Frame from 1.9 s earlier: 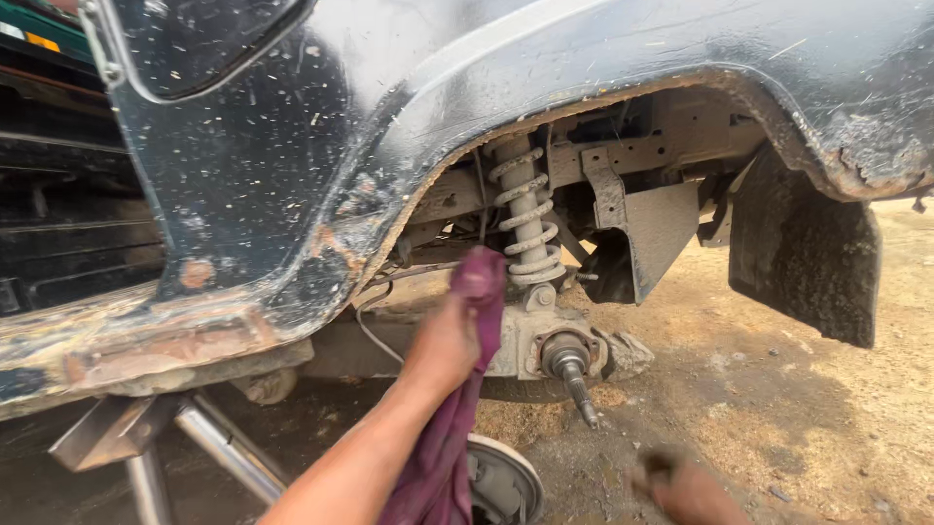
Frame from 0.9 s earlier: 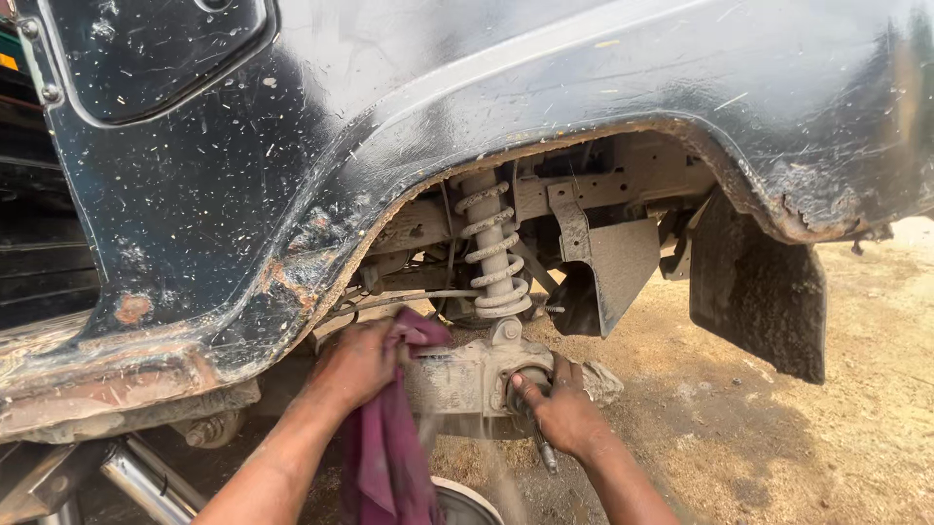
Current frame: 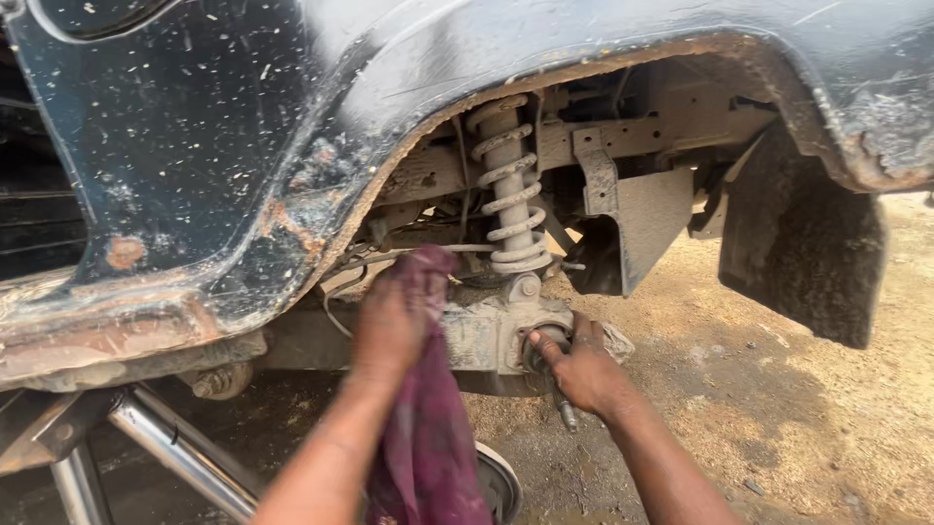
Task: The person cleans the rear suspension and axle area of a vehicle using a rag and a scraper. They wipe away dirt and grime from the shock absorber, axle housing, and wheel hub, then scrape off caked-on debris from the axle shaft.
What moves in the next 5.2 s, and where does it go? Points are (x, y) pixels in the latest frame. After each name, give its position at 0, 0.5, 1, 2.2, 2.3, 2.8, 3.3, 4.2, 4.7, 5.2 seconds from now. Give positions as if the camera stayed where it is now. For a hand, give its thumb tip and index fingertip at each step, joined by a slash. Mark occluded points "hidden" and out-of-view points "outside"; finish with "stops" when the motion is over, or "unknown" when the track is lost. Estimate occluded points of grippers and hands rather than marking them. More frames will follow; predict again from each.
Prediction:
purple rag: (429, 404) (395, 441) (468, 498) (383, 476) (388, 490) (384, 432) (380, 434) (378, 424) (372, 428) (382, 439)
flat metal scraper: hidden hidden hidden hidden hidden hidden (645, 372) (513, 309) (499, 319) (522, 310)
left hand: (419, 285)/(422, 288) (468, 346)/(423, 323) (516, 410)/(488, 384) (420, 329)/(415, 272) (424, 336)/(407, 274) (413, 354)/(397, 293) stops
right hand: (534, 333)/(580, 315) (527, 335)/(575, 308) (528, 327)/(570, 304) outside outside (613, 433)/(628, 422) (644, 381)/(664, 365) (505, 322)/(502, 320) (509, 317)/(502, 311) (508, 316)/(509, 310)

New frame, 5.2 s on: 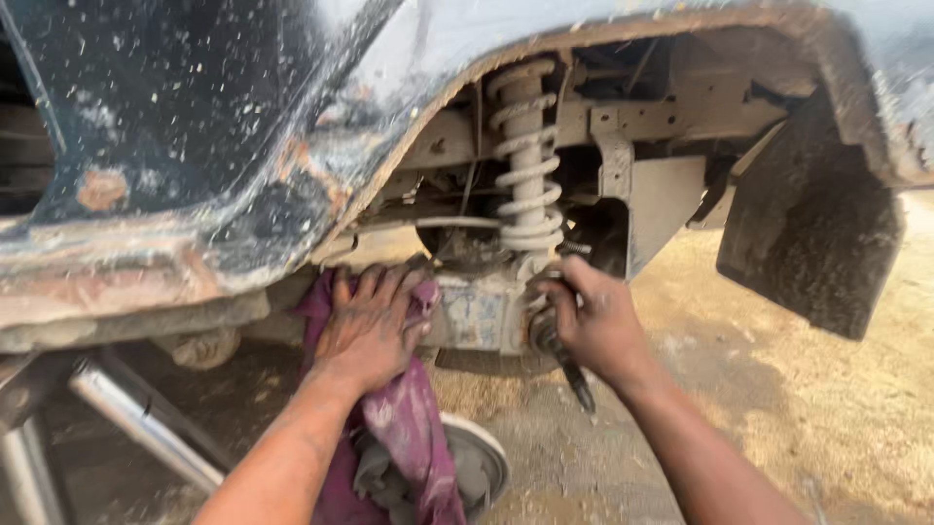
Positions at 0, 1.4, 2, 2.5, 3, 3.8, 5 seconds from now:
purple rag: (394, 408) (393, 427) (401, 417) (398, 411) (332, 406) (334, 385) (334, 378)
flat metal scraper: (547, 281) (506, 302) (497, 294) (518, 282) (525, 259) (568, 228) (597, 302)
left hand: (421, 321)/(413, 263) (423, 328)/(415, 274) (428, 323)/(411, 271) (428, 320)/(412, 268) (415, 283)/(383, 261) (420, 270)/(393, 258) (421, 272)/(393, 262)
right hand: (532, 287)/(533, 281) (530, 293)/(505, 281) (506, 291)/(494, 290) (515, 294)/(514, 291) (526, 267)/(522, 250) (577, 220)/(575, 209) (599, 308)/(589, 298)

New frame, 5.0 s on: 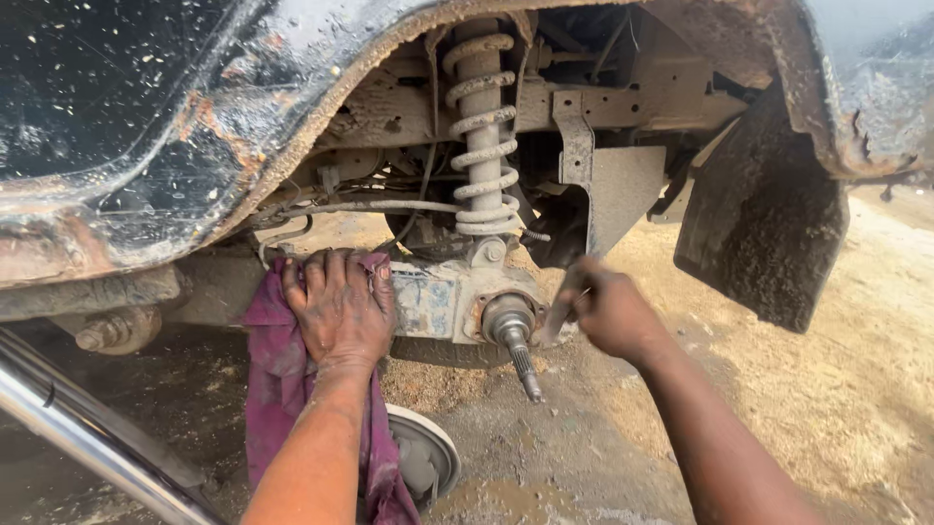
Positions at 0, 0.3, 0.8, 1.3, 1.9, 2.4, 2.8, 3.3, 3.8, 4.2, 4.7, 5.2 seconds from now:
flat metal scraper: (563, 302) (548, 293) (564, 304) (593, 241) (538, 243) (537, 253) (561, 259) (567, 231) (577, 231) (570, 234) (553, 241) (539, 243)
right hand: (565, 308)/(556, 298) (564, 295)/(562, 281) (559, 294)/(562, 279) (582, 236)/(588, 223) (552, 233)/(570, 208) (547, 253)/(559, 239) (548, 251)/(571, 217) (531, 239)/(581, 188) (525, 247)/(555, 209) (527, 241)/(559, 206) (524, 249)/(551, 212) (513, 248)/(540, 214)

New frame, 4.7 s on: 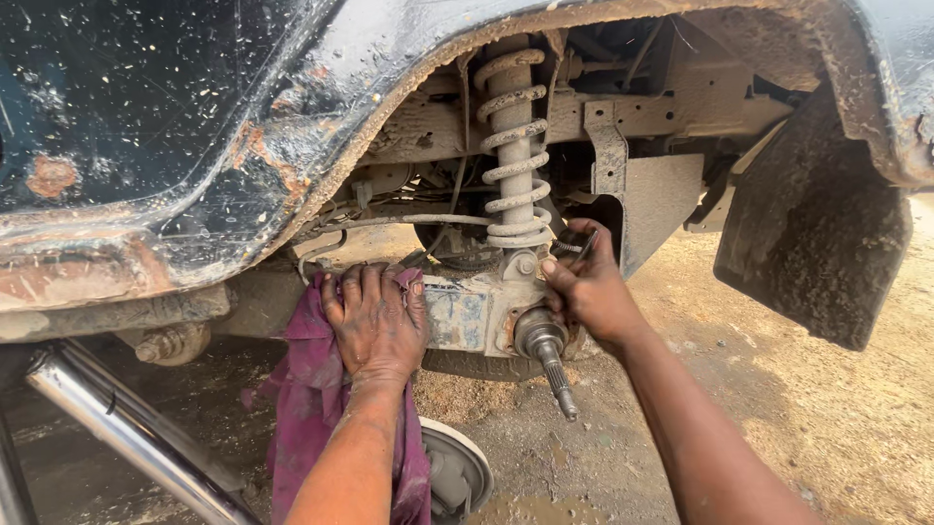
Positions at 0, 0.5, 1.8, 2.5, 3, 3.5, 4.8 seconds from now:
purple rag: (308, 391) (301, 394) (293, 397) (289, 400) (303, 397) (310, 397) (311, 400)
flat metal scraper: (581, 251) (567, 253) (574, 263) (521, 266) (564, 260) (521, 276) (559, 264)
right hand: (552, 258)/(578, 221) (540, 258)/(567, 223) (550, 269)/(546, 266) (522, 281)/(532, 282) (524, 272)/(531, 272) (515, 290)/(520, 287) (523, 277)/(528, 277)

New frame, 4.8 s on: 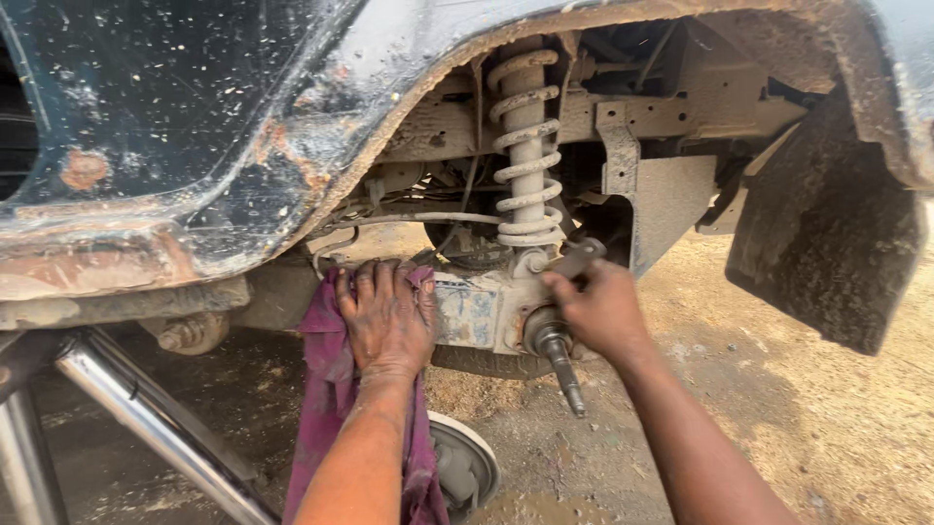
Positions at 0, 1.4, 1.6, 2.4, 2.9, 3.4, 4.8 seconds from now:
purple rag: (327, 394) (328, 393) (320, 384) (324, 383) (320, 381) (324, 373) (330, 385)
flat metal scraper: (572, 264) (581, 265) (523, 266) (559, 290) (576, 256) (599, 228) (519, 273)
right hand: (536, 277)/(541, 277) (530, 276)/(536, 273) (523, 285)/(531, 287) (531, 286)/(529, 275) (543, 260)/(544, 257) (583, 222)/(582, 227) (522, 301)/(527, 301)

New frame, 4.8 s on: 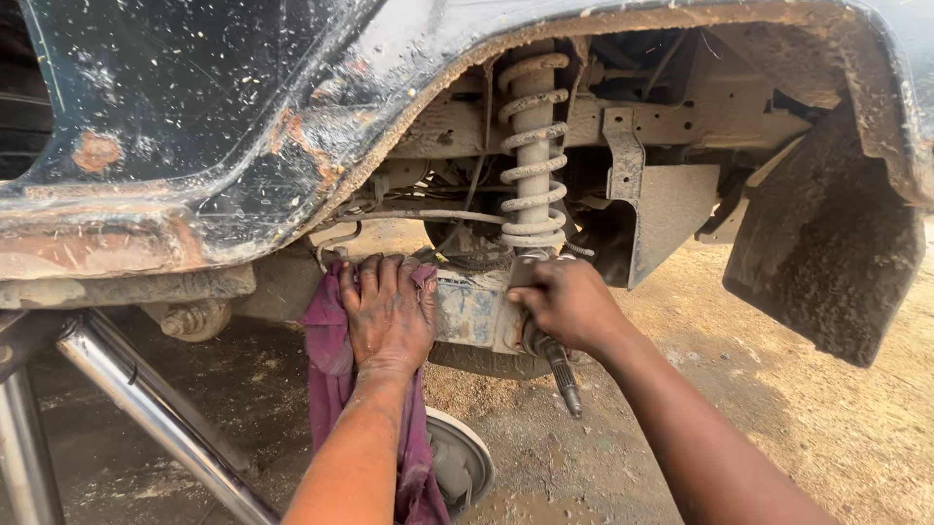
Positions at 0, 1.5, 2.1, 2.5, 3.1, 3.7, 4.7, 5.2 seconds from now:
flat metal scraper: (524, 274) (525, 291) (505, 313) (607, 451) (508, 358) (510, 345) (512, 368) (599, 365)
right hand: (526, 302)/(530, 303) (521, 323)/(523, 324) (508, 341)/(510, 338) (609, 458)/(609, 421) (504, 371)/(499, 372) (511, 365)/(509, 367) (513, 367)/(509, 371) (601, 377)/(607, 373)

